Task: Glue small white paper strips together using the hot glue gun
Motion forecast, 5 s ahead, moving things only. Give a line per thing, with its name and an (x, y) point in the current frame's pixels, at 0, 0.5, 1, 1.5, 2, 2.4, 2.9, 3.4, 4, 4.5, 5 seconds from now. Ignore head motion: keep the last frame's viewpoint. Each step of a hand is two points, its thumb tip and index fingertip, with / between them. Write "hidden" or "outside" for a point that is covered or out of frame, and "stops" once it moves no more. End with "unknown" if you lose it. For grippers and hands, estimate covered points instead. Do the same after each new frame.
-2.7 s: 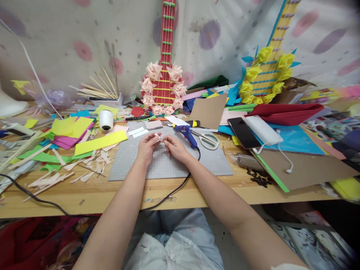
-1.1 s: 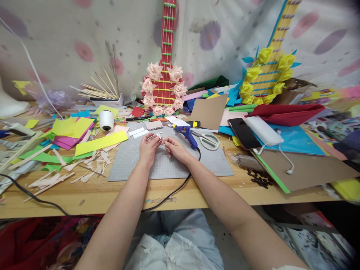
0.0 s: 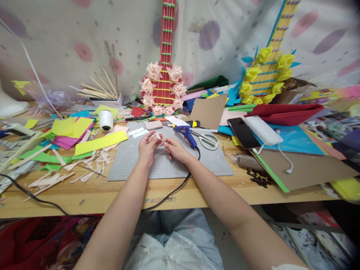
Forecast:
left hand: (159, 136)/(155, 131) (160, 136)/(156, 131) (158, 135)/(156, 131) (159, 136)/(155, 132) (160, 137)/(154, 134) (160, 137)/(156, 133) (157, 135)/(158, 134) (163, 137)/(163, 137) (163, 137)/(164, 140) (163, 138)/(161, 142) (164, 139)/(157, 137)

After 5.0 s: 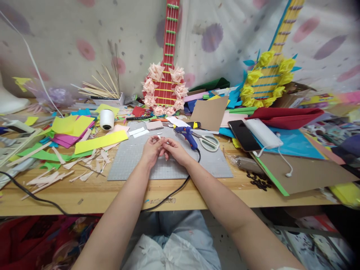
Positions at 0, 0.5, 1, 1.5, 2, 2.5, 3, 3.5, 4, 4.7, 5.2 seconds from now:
blue hot glue gun: (187, 133) (187, 133) (187, 133) (187, 133) (187, 133) (186, 132) (178, 137) stops
left hand: (165, 139)/(158, 138) (161, 137)/(158, 136) (162, 138)/(154, 136) (162, 138)/(156, 135) (156, 135)/(149, 134) stops
right hand: (162, 144)/(162, 146) (163, 143)/(164, 145) (162, 143)/(163, 145) (161, 144)/(163, 145) (166, 142)/(167, 140) (181, 137)/(185, 136) (176, 141)/(177, 147) (175, 142)/(178, 148) (175, 141)/(178, 147) (174, 142)/(176, 145) (173, 142)/(174, 142)

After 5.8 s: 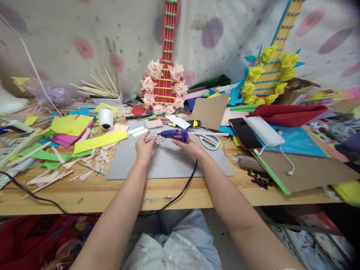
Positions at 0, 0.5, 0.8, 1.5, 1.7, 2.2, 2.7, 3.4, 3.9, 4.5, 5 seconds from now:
blue hot glue gun: (175, 135) (175, 135) (175, 135) (177, 136) (176, 135) (177, 135) (177, 134) (178, 135) (178, 135) (178, 134) (184, 130)
right hand: (173, 141)/(173, 139) (172, 141)/(172, 139) (172, 141)/(172, 139) (173, 142)/(173, 139) (173, 142)/(173, 139) (174, 140)/(174, 140) (175, 140)/(176, 141) (175, 141)/(176, 142) (175, 141)/(177, 142) (176, 139)/(178, 143) (181, 134)/(185, 137)

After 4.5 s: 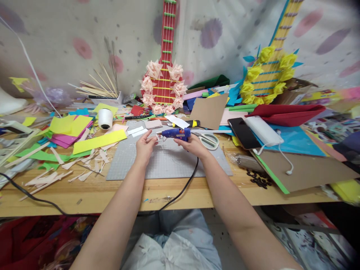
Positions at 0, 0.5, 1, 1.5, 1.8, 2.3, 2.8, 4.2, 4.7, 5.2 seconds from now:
blue hot glue gun: (177, 134) (184, 130) (181, 131) (183, 131) (184, 134) stops
small folded white paper piece: (157, 137) (155, 135) (147, 132) (149, 133) (150, 133) (155, 135) (153, 139) (158, 143) (159, 143) (161, 141)
left hand: (157, 137)/(152, 129) (154, 135)/(149, 129) (147, 134)/(143, 130) (149, 134)/(144, 130) (150, 134)/(145, 130) (155, 135)/(150, 130) (155, 138)/(148, 132) (158, 141)/(148, 137) (159, 140)/(148, 136) (163, 143)/(152, 136)
right hand: (175, 139)/(178, 143) (180, 134)/(185, 137) (180, 132)/(187, 143) (187, 129)/(188, 141) (166, 138)/(168, 143) (161, 143)/(160, 144) (160, 145)/(159, 145) (164, 148)/(163, 149) stops

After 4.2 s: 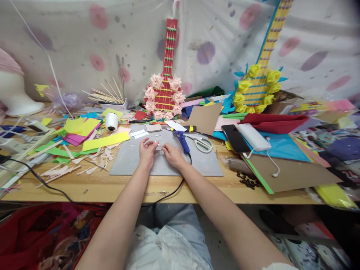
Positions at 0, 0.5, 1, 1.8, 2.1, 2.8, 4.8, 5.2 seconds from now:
small folded white paper piece: (157, 144) (158, 145) (160, 143) (162, 123) hidden hidden hidden hidden
white-handled scissors: (200, 143) (200, 143) (200, 143) (200, 143) (200, 143) (200, 143) (177, 152) (161, 144)
left hand: (158, 142)/(149, 139) (158, 141)/(149, 138) (162, 144)/(152, 138) (156, 135)/(164, 120) (155, 132)/(159, 119) (140, 138)/(138, 134) (147, 139)/(145, 141) (146, 140)/(145, 140)
right hand: (163, 148)/(161, 150) (163, 149)/(161, 149) (163, 147)/(162, 148) (164, 147)/(164, 148) (164, 147)/(164, 149) (165, 146)/(164, 150) (178, 160)/(176, 155) (157, 152)/(161, 140)

